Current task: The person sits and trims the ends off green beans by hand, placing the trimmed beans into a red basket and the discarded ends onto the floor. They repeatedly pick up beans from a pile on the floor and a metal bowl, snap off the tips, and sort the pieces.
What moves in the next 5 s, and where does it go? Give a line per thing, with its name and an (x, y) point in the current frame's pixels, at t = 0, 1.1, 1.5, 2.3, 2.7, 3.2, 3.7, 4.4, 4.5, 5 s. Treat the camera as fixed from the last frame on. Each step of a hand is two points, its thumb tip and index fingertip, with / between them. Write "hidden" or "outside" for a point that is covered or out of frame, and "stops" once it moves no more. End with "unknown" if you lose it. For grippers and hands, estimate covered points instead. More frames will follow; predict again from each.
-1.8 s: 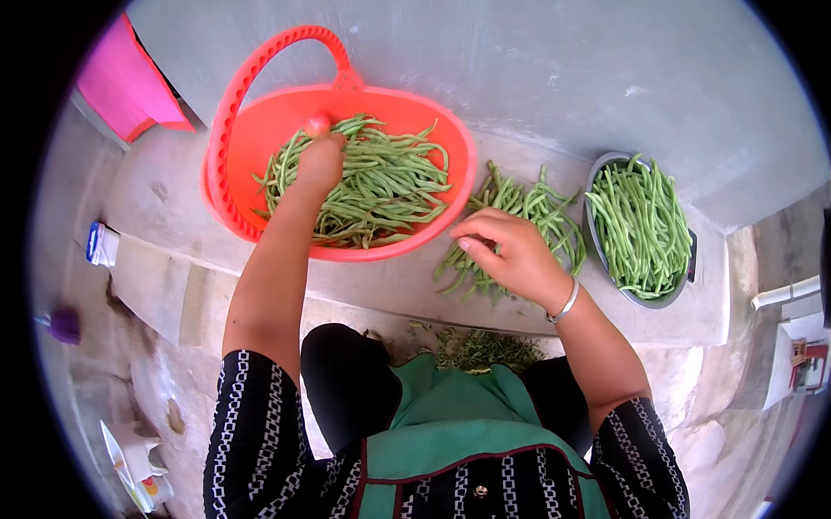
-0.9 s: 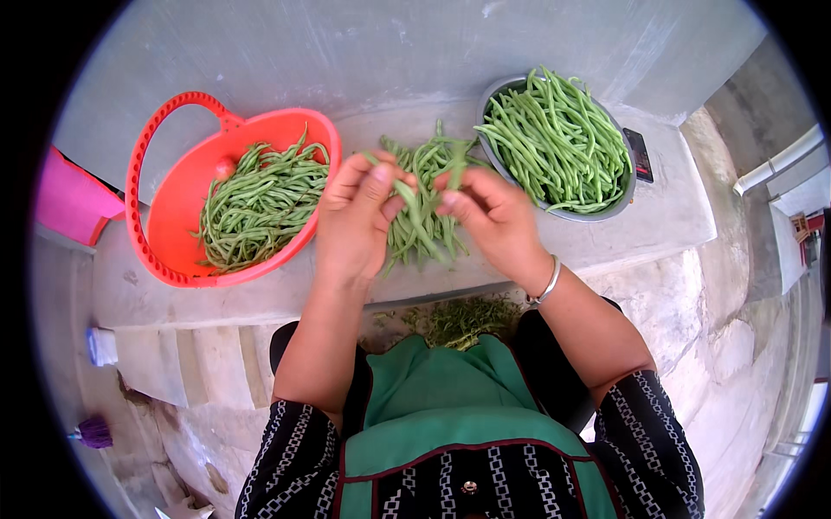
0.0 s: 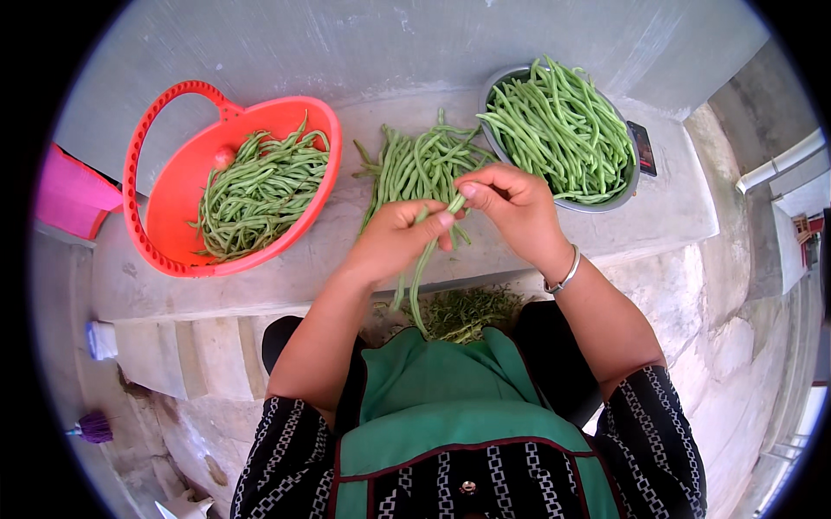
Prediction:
pair of green beans: (427, 247) (431, 204) (403, 187) (428, 195) (393, 174) hidden hidden hidden hidden hidden
small bunch of green beans: hidden hidden hidden hidden hidden hidden hidden (243, 116) (259, 103) (278, 198)
left hand: (452, 221)/(457, 222) (449, 208)/(452, 193) (404, 171)/(419, 174) (422, 223)/(431, 219) (393, 186)/(392, 180) (314, 187)/(316, 177) (209, 188)/(202, 176) (215, 191)/(217, 179) (224, 187)/(226, 175) (261, 161)/(292, 126)
right hand: (463, 194)/(458, 186) (446, 197)/(444, 178) (467, 166)/(452, 173) (427, 258)/(428, 253) (437, 257)/(443, 248) (345, 253)/(351, 249) (226, 244)/(230, 242) (235, 109)/(235, 112) (245, 96)/(245, 98) (299, 199)/(290, 196)

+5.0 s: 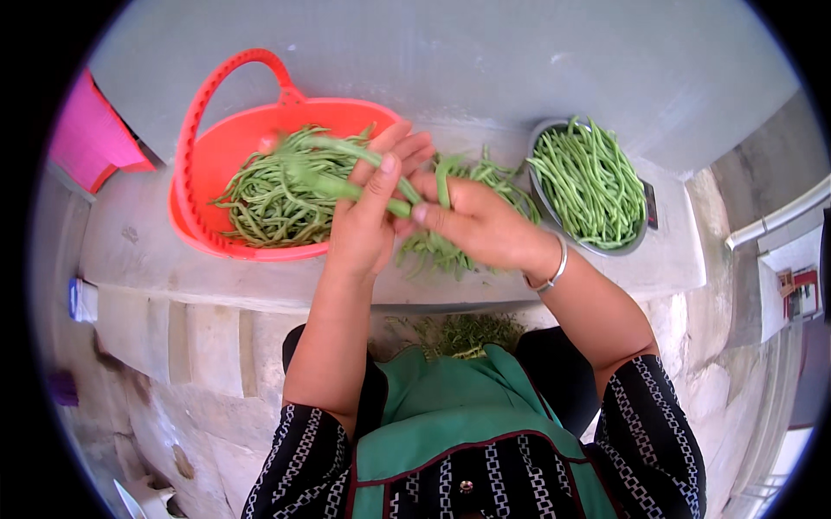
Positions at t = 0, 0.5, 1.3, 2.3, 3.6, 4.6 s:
small bunch of green beans: (387, 195) (494, 216) (480, 235) (372, 191) (423, 199) (655, 219)
left hand: (391, 155)/(404, 130) (514, 244)/(512, 236) (502, 260)/(499, 258) (398, 171)/(400, 162) (452, 178)/(454, 176) (670, 204)/(671, 206)
right hand: (416, 201)/(395, 196) (520, 217)/(489, 210) (516, 216)/(510, 214) (520, 224)/(517, 229) (483, 226)/(484, 230) (660, 201)/(652, 207)

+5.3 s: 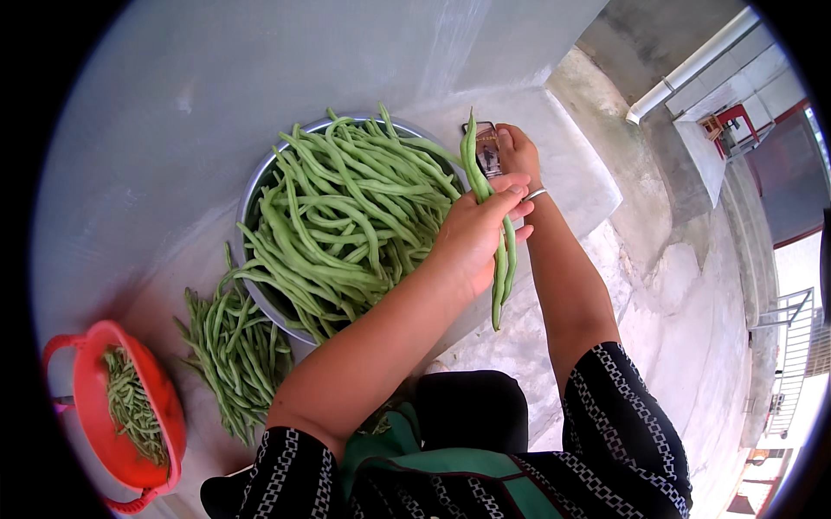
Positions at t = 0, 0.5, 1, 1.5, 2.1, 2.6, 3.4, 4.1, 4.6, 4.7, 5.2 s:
small bunch of green beans: (496, 218) (239, 428) (217, 448) (193, 435) (203, 441) (214, 426) (152, 436) (207, 410) (229, 421) (233, 446) (250, 459)
left hand: (517, 186)/(523, 181) (234, 407)/(256, 370) (243, 468)/(262, 450) (202, 422)/(210, 409) (216, 432)/(222, 418) (223, 435)/(229, 422) (140, 424)/(142, 409) (186, 395)/(199, 381) (257, 440)/(263, 423) (266, 448)/(269, 432) (258, 464)/(252, 447)
right hand: (503, 129)/(497, 126) (281, 231)/(286, 200) (169, 391)/(168, 388) (211, 401)/(211, 393) (199, 427)/(199, 419) (209, 446)/(189, 412) (253, 427)/(266, 415) (262, 451)/(273, 438) (250, 426)/(232, 417) (243, 432)/(223, 425) (272, 467)/(268, 453)

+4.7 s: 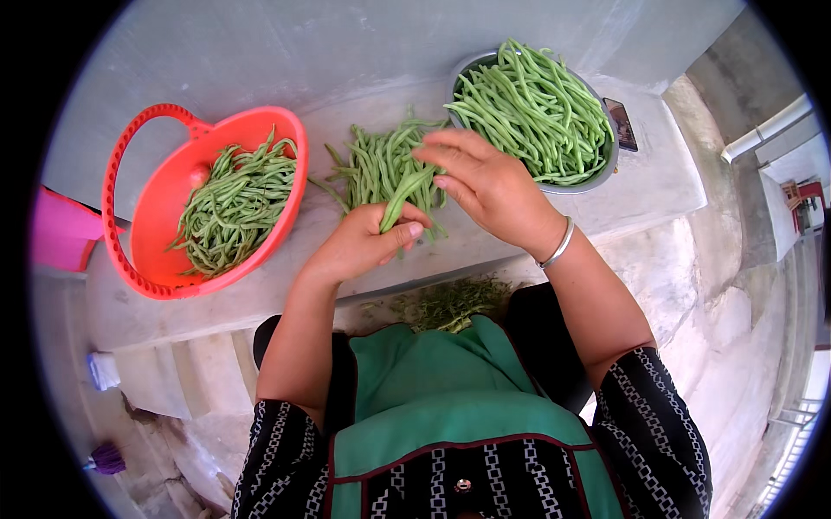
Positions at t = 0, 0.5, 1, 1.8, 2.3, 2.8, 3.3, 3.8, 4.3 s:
small bunch of green beans: (395, 208) (402, 228) (414, 276) (357, 231) (348, 233) (407, 254) (344, 241) (409, 143) hidden
left hand: (421, 229)/(424, 223) (405, 239)/(406, 223) (387, 233)/(393, 216) (265, 196)/(276, 178) (231, 201)/(216, 183) (420, 259)/(415, 242) (301, 200)/(318, 189) (372, 145)/(369, 130) (239, 187)/(248, 169)
right hand: (442, 174)/(432, 157) (429, 236)/(433, 221) (398, 219)/(396, 209) (483, 245)/(477, 226) (464, 238)/(466, 227) (450, 257)/(461, 249) (437, 266)/(433, 250) (431, 186)/(434, 172) (340, 191)/(333, 180)

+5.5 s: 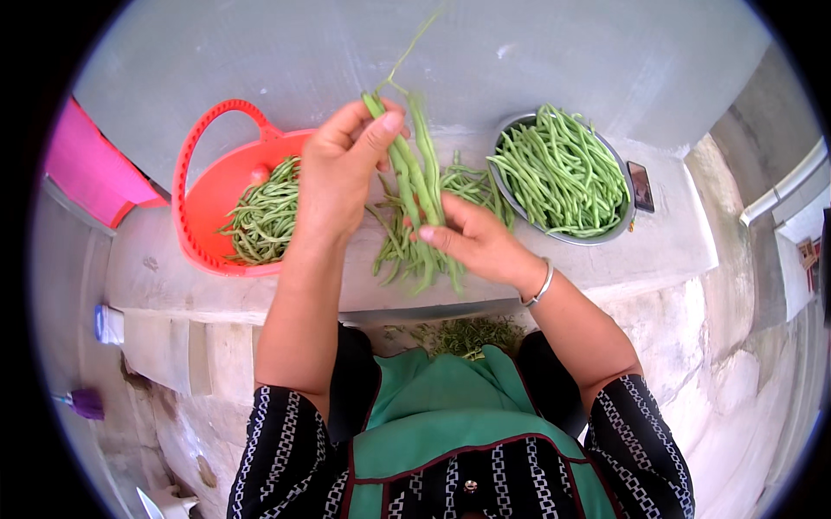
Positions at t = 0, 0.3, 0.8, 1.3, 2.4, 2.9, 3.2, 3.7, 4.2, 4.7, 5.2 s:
small bunch of green beans: (418, 188) (436, 242) (436, 254) (388, 230) (436, 261) (361, 220) (328, 217) (326, 222) (355, 245) (411, 260) (428, 255)
left hand: (388, 117)/(395, 113) (439, 200)/(447, 198) (460, 249)/(469, 249) (387, 229)/(389, 220) (457, 267)/(458, 256) (358, 193)/(365, 187) (296, 180)/(311, 168) (279, 182)/(294, 169) (329, 184)/(344, 177) (404, 199)/(418, 200) (428, 199)/(433, 198)
right hand: (420, 232)/(413, 216) (431, 276)/(432, 278) (469, 219)/(467, 222) (498, 259)/(499, 251) (453, 242)/(456, 232) (470, 275)/(468, 263) (478, 260)/(473, 242) (468, 262)/(447, 262) (461, 317)/(462, 312) (431, 378)/(433, 369) (441, 272)/(448, 263)

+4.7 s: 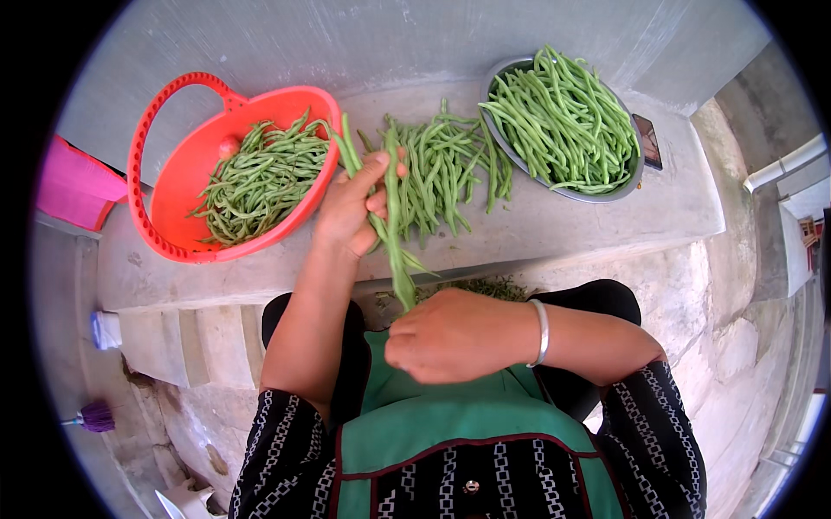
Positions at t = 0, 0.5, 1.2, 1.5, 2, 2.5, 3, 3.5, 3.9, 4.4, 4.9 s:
small bunch of green beans: (390, 227) (411, 218) (398, 226) (417, 219) (356, 179) (358, 174) (367, 171) (377, 199) (379, 184) (411, 209) (407, 198)
left hand: (379, 155)/(396, 155) (407, 153)/(414, 151) (432, 209)/(442, 215) (436, 225)/(438, 219) (340, 147)/(358, 143) (327, 146)/(343, 143) (324, 145)/(340, 145) (344, 147)/(361, 149) (362, 150)/(376, 150) (429, 216)/(424, 195) (431, 206)/(426, 194)
right hand: (422, 365)/(424, 355) (427, 238)/(435, 227) (453, 180)/(444, 167) (462, 206)/(467, 200) (464, 240)/(455, 228) (442, 217)/(455, 210) (457, 196)/(469, 192) (448, 311)/(436, 298) (445, 206)/(453, 194) (452, 216)/(458, 207) (445, 200)/(445, 189)

